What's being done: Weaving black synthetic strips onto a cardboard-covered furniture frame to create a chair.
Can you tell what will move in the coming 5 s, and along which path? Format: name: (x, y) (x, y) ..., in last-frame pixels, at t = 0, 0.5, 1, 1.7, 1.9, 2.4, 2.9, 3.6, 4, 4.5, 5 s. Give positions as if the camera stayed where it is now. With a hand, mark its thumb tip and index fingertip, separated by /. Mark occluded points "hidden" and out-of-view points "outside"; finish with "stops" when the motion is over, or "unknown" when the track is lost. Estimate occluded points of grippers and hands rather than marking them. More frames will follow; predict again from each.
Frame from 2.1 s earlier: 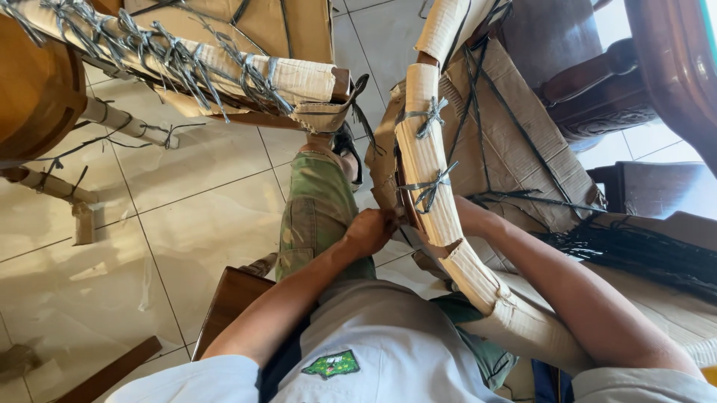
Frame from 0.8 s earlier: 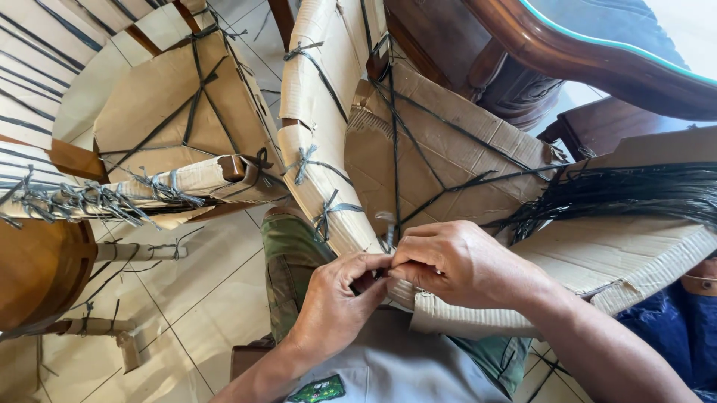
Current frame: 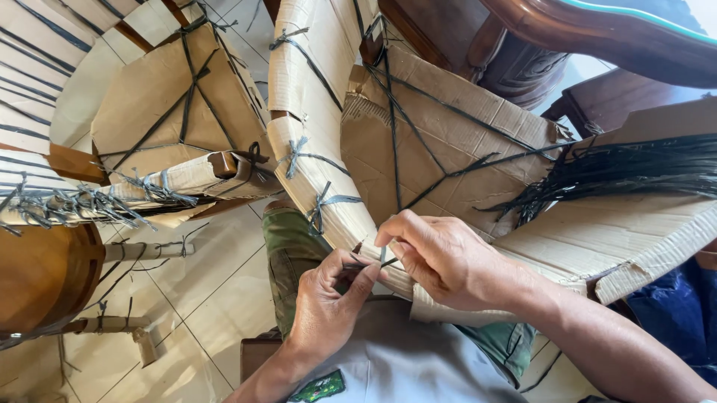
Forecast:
black plastic strip: (384, 260) (381, 257) (368, 256) (359, 252) (359, 269) (366, 265) (377, 254) (378, 253) (376, 257) (380, 253) (386, 246)
left hand: (375, 271)/(376, 273) (371, 276)/(372, 268) (360, 258)/(361, 270) (342, 246)/(347, 248) (331, 247)/(316, 228) (370, 280)/(362, 281) (364, 294)/(350, 306) (371, 287)/(375, 302) (363, 336)/(360, 352) (375, 271)/(382, 298) (379, 274)/(384, 280)
right hand: (402, 252)/(389, 241) (416, 235)/(381, 209) (369, 264)/(355, 237) (370, 272)/(369, 269) (368, 271)/(376, 272) (378, 271)/(373, 266) (401, 230)/(401, 230) (403, 232)/(402, 230) (399, 231)/(405, 230) (403, 234)/(405, 231) (405, 234)/(407, 233)

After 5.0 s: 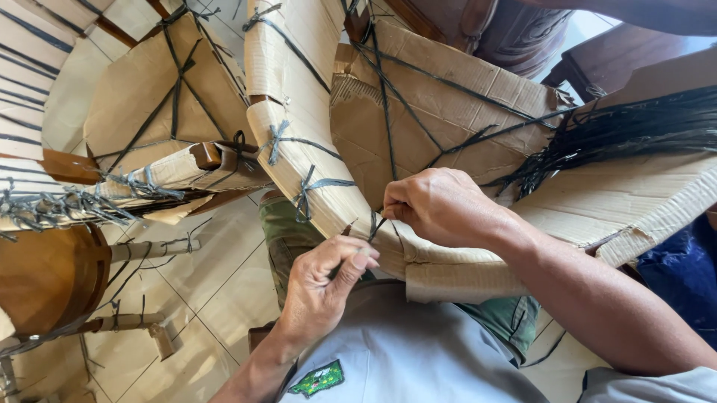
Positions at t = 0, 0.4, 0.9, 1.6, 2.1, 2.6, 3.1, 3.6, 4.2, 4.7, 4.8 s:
black plastic strip: (374, 229) (369, 227) (370, 238) (349, 231) (348, 226) (359, 234) (366, 244) stops
left hand: (367, 259)/(373, 264) (380, 258)/(376, 235) (376, 258)/(379, 248) (350, 238)/(329, 210) (360, 253)/(333, 225) (356, 251)/(344, 230) (361, 250)/(359, 241) (368, 254)/(361, 251) (364, 272)/(358, 271) (361, 276)/(359, 271) (359, 278)/(355, 273)
right hand: (394, 216)/(397, 214) (402, 254)/(405, 248) (408, 240)/(365, 235) (367, 247)/(361, 232) (369, 242)/(360, 227) (378, 249)/(370, 235) (378, 241)/(374, 245) (374, 241)/(375, 247) (379, 231)/(384, 229) (388, 227)/(385, 218) (389, 227)/(385, 221)

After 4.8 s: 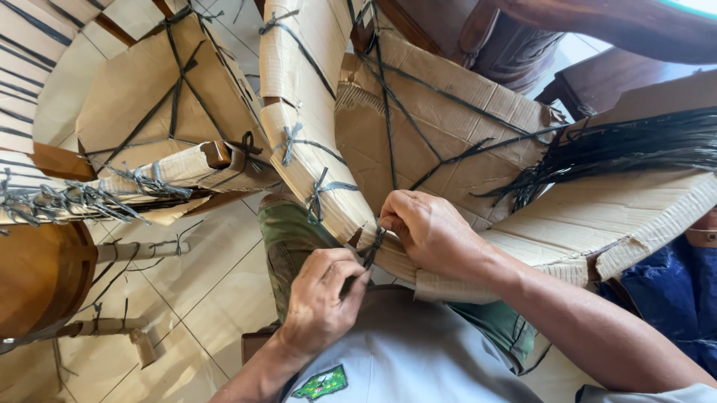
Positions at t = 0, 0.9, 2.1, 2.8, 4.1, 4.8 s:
black plastic strip: (374, 246) (374, 239) (376, 233) (391, 229) (441, 233) (441, 233)
black plastic strip: hidden hidden hidden hidden outside (596, 178)
left hand: (366, 275)/(363, 270) (368, 214)/(366, 216) (373, 257)/(381, 251) (385, 240)/(378, 221) (362, 167)/(360, 167) (590, 193)/(599, 165)
right hand: (396, 226)/(392, 220) (380, 225)/(392, 227) (387, 225)/(389, 225) (399, 214)/(396, 212) outside (598, 188)/(600, 185)

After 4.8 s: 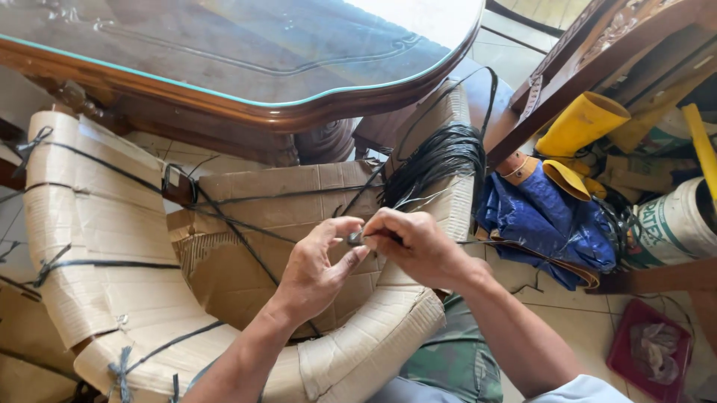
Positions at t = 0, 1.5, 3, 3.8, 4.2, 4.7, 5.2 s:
black plastic strip: (364, 235) (483, 1) (279, 214) (244, 193) (273, 200) (236, 160) (265, 223)
left hand: (368, 249)/(363, 221) (336, 228)/(328, 199) (270, 198)/(296, 209) (258, 193)/(277, 219) (270, 210)/(275, 230) (88, 201)/(114, 214) (276, 222)/(287, 234)
right hand: (370, 242)/(368, 240) outside (302, 174)/(284, 168) (291, 189)/(266, 167) (279, 203)/(279, 203) (356, 128)/(349, 135) (271, 238)/(257, 210)

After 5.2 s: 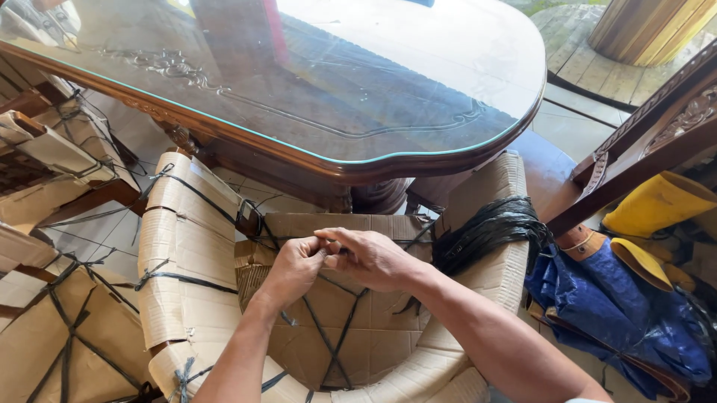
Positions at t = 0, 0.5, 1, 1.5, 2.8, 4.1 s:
black plastic strip: (323, 249) (322, 215) (329, 235) (321, 235) (313, 238) (330, 305)
left hand: (331, 249)/(339, 262) (270, 214)/(276, 237) (333, 245)/(333, 248) (317, 235)/(313, 255) (300, 226)/(296, 260) (139, 379)/(130, 363)
right hand: (327, 262)/(318, 235) (373, 210)/(371, 220) (333, 241)/(323, 208) (331, 233)/(332, 232) (327, 239)/(329, 237) (339, 290)/(342, 293)

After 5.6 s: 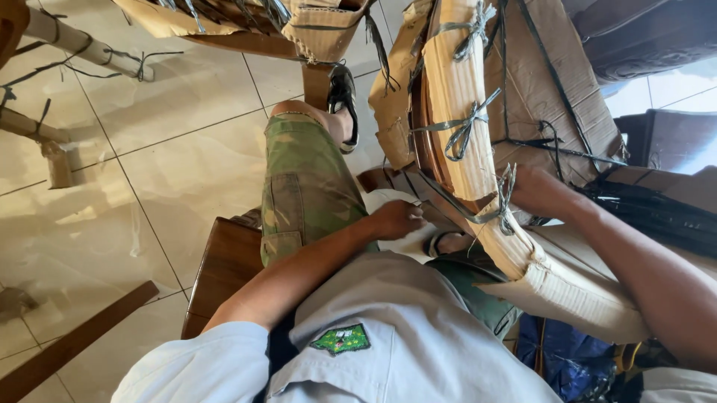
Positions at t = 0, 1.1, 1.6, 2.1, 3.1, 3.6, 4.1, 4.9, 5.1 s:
black plastic strip: (423, 208) (452, 216) (467, 244) (589, 238) (581, 239) (570, 243) (584, 277) (565, 246) (559, 236)
left hand: (423, 219)/(420, 214) (445, 224)/(446, 236) (453, 286)/(443, 299) (599, 251)/(585, 257) (565, 257)/(568, 253) (553, 226)/(538, 240) (569, 241)/(576, 206) (550, 260)/(530, 274) (530, 264)/(500, 275)
right hand: (514, 193)/(514, 193) (490, 210)/(492, 200) (540, 191)/(541, 199) (609, 230)/(626, 238) (604, 255)/(612, 230) (577, 266)/(581, 246) (580, 270)/(590, 269) (583, 248)/(597, 240) (598, 220)/(598, 221)

